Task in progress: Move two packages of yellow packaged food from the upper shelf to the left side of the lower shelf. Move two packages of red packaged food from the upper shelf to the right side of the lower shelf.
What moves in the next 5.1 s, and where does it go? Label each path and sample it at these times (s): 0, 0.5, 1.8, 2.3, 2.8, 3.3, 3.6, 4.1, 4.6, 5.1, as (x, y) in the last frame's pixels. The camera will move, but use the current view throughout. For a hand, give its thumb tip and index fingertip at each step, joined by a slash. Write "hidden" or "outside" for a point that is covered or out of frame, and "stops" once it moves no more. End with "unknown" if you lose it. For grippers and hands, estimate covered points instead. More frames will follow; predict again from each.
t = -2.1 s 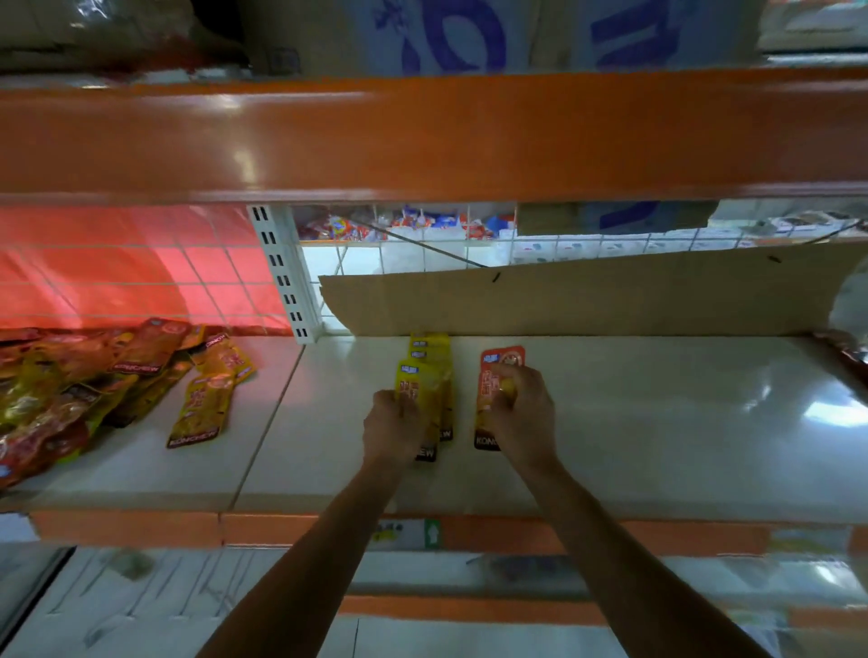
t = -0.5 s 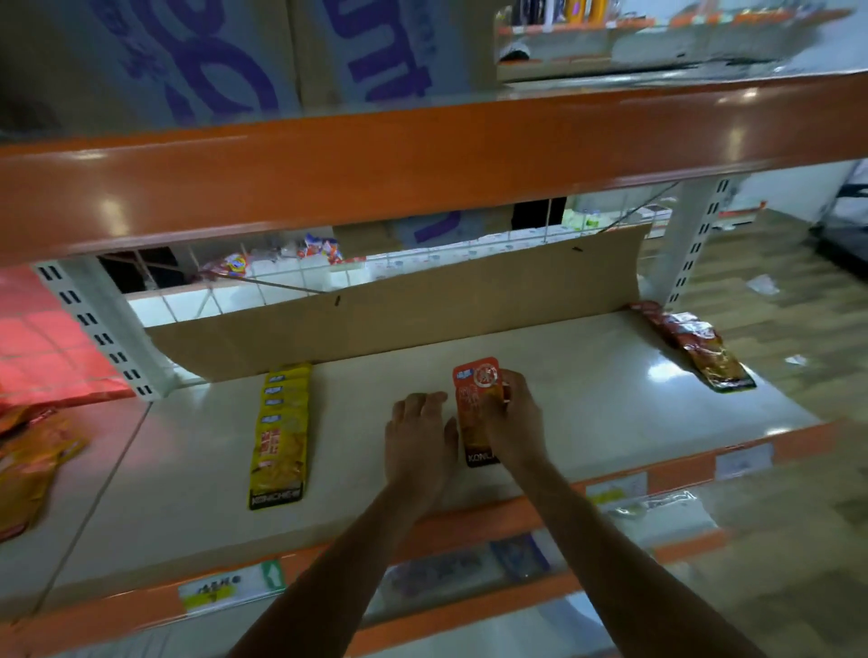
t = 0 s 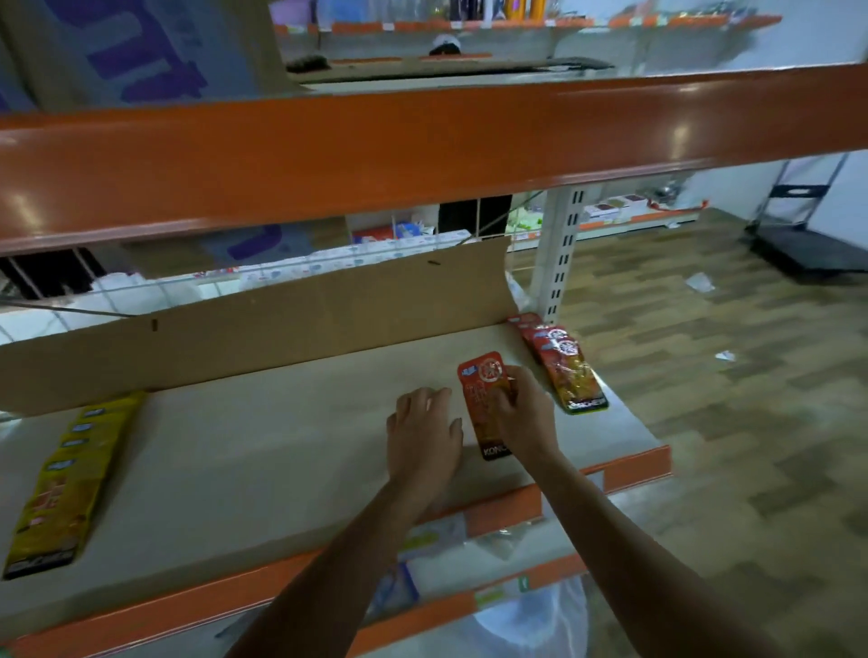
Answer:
red snack packet: (487, 404) (578, 384) (582, 376) (580, 395) hidden hidden hidden hidden hidden hidden
left hand: (457, 412)/(445, 380) (530, 404)/(517, 373) (541, 394)/(532, 363) (348, 429)/(335, 402) outside outside outside outside outside outside
right hand: (500, 387)/(498, 373) (582, 374)/(585, 361) (568, 366)/(577, 345) (370, 422)/(368, 395) (3, 606)/(3, 571) outside outside outside outside outside

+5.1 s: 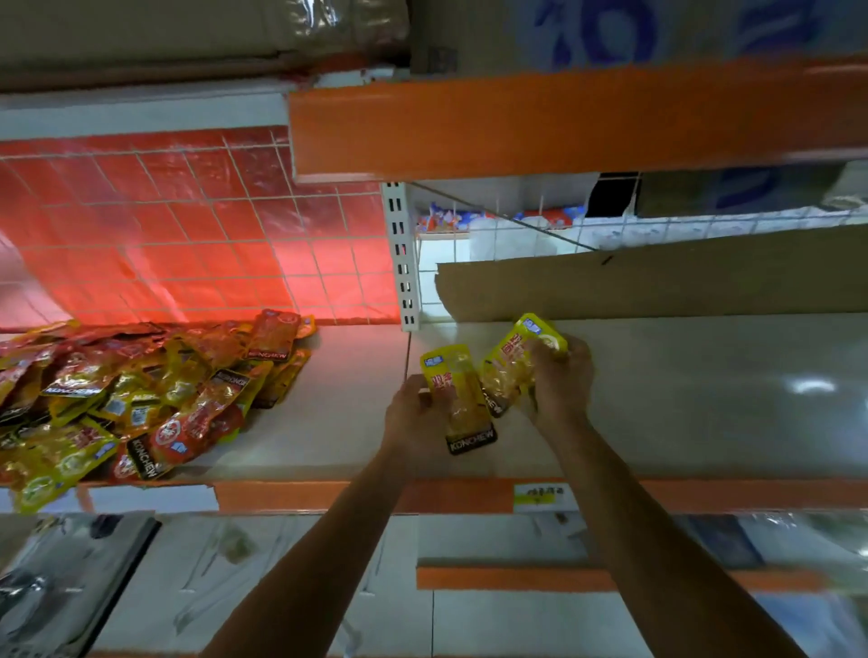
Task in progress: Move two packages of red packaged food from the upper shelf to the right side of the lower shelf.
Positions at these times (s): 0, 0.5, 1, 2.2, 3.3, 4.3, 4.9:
yellow snack packet: (458, 397) (555, 416) (547, 412) (550, 379) hidden hidden hidden
yellow snack packet: (517, 361) (602, 397) (583, 425) (571, 431) stops
red snack packet: (199, 415) (199, 415) (199, 415) (199, 415) (211, 399) (280, 370) (368, 350)
yellow snack packet: hidden hidden hidden hidden (257, 390) (324, 370) (397, 333)
left hand: (450, 388)/(448, 387) (550, 403)/(538, 399) (548, 392)/(538, 386) (518, 384)/(515, 375) (231, 391)/(188, 388) (295, 349)/(270, 349) (373, 324)/(377, 342)
right hand: (532, 343)/(541, 339) (615, 362)/(607, 367) (585, 403)/(592, 365) (575, 393)/(578, 373) (269, 378)/(279, 373) (341, 362)/(333, 347) (426, 350)/(412, 335)

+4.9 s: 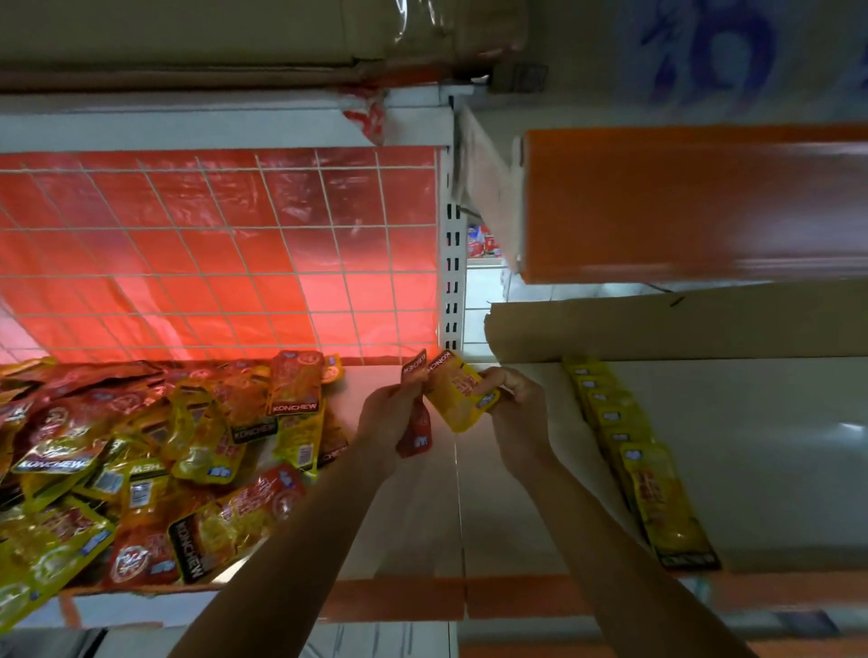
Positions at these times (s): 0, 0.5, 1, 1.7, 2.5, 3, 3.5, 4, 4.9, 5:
red snack packet: (415, 404) (479, 404) (490, 406) (555, 382) (674, 386) (698, 399) (781, 473) outside outside outside
yellow snack packet: (460, 391) (512, 397) (516, 382) (490, 380) (552, 391) (558, 386) (555, 393) stops
left hand: (421, 374)/(424, 394) (492, 401)/(476, 381) (491, 401)/(499, 388) (492, 389)/(483, 379) (569, 387)/(548, 383) (579, 384)/(552, 369) (692, 451)/(667, 404) outside outside outside
right hand: (484, 406)/(474, 391) (515, 384)/(515, 384) (544, 342)/(507, 362) (567, 361)/(571, 359) (670, 346)/(659, 348) (682, 371)/(661, 367) (760, 433)/(736, 429) outside outside outside

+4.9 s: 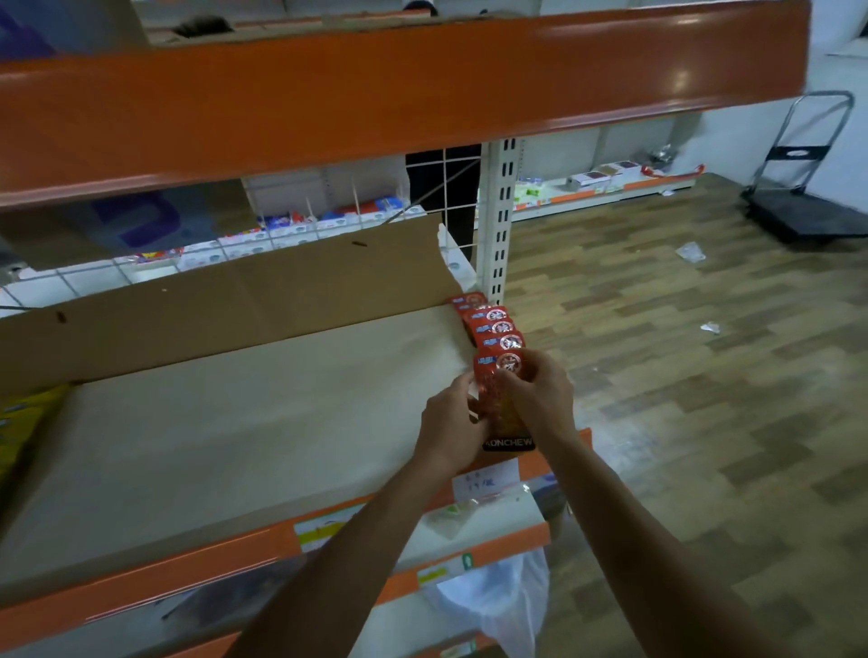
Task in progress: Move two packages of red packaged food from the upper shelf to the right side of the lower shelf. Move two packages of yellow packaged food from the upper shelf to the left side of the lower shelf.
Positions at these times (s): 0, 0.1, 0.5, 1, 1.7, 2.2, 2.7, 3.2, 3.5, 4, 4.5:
red snack packet: (505, 400) (509, 398) (512, 396) (517, 392) (532, 392) (532, 392) hidden hidden hidden hidden hidden
left hand: (498, 409)/(479, 365) (503, 407)/(488, 363) (510, 401)/(485, 364) (517, 400)/(492, 363) (451, 379)/(440, 357) (211, 466)/(201, 431) outside outside outside outside outside
right hand: (495, 367)/(508, 351) (501, 366)/(518, 348) (509, 365)/(522, 347) (515, 361)/(526, 338) (468, 364)/(466, 342) (227, 450)/(223, 419) outside outside outside outside outside

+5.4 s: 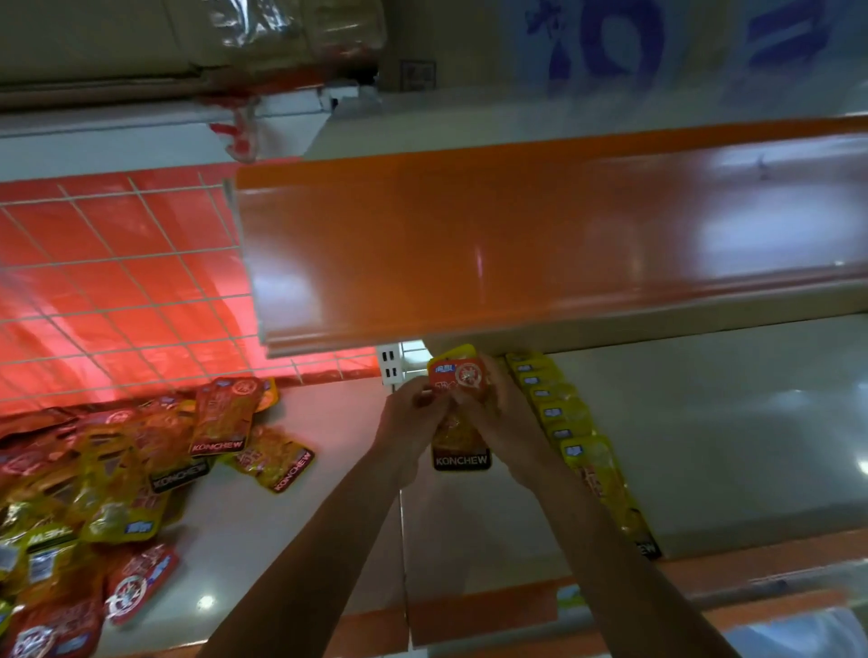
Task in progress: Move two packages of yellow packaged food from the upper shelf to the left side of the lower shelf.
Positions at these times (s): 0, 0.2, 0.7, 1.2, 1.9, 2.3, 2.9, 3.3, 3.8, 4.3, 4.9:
red snack packet: (460, 412) (476, 406) (560, 372) (582, 371) (589, 373) (592, 376) (590, 384) (605, 414) (792, 540) outside outside
yellow snack packet: (456, 353) (459, 350) (469, 396) (481, 389) (494, 399) (501, 400) (503, 401) (497, 398) (497, 398) (497, 398) hidden
left hand: (454, 389)/(454, 381) (456, 375)/(461, 373) (462, 367)/(470, 383) (500, 384)/(485, 359) (503, 390)/(491, 366) (508, 391)/(481, 363) (511, 390)/(478, 368) (552, 420)/(529, 386) (730, 529)/(709, 452) outside outside
right hand: (454, 383)/(460, 357) (467, 393)/(480, 366) (558, 359)/(570, 348) (578, 364)/(582, 347) (587, 364)/(588, 350) (589, 368)/(593, 353) (589, 373)/(590, 358) (607, 401)/(605, 381) (801, 522)/(790, 492) outside outside

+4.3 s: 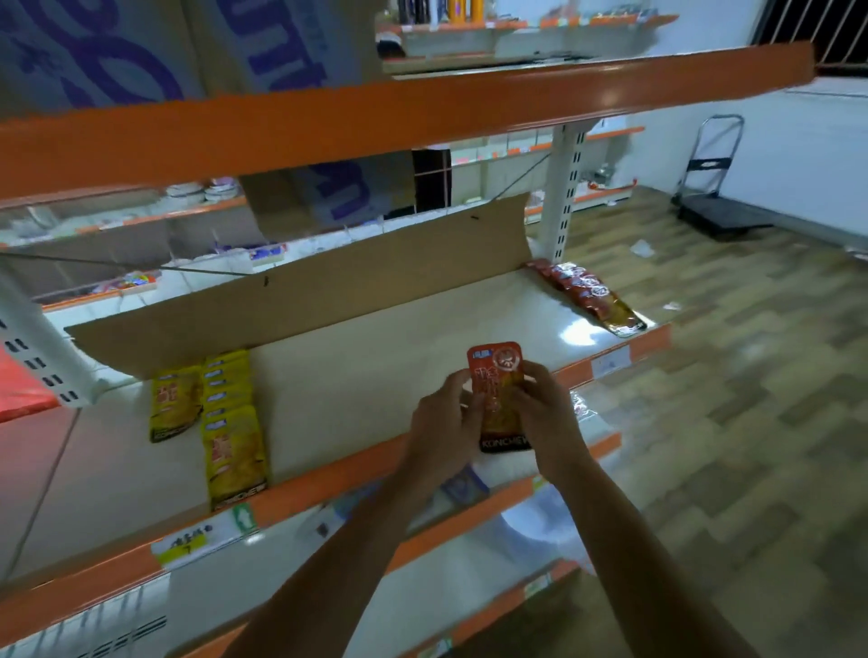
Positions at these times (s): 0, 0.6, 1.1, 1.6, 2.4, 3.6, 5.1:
red snack packet: (499, 396) (609, 335) (610, 313) (615, 317) stops
left hand: (484, 391)/(476, 368) (604, 331)/(591, 320) (605, 312)/(587, 297) (612, 310)/(589, 305) (604, 303)/(584, 295) (639, 329)/(595, 302) (625, 325)/(588, 305)
right hand: (510, 391)/(506, 369) (612, 321)/(612, 310) (613, 301)/(614, 293) (618, 309)/(615, 302) (622, 301)/(617, 293) (640, 323)/(631, 302) (633, 305)/(635, 304)

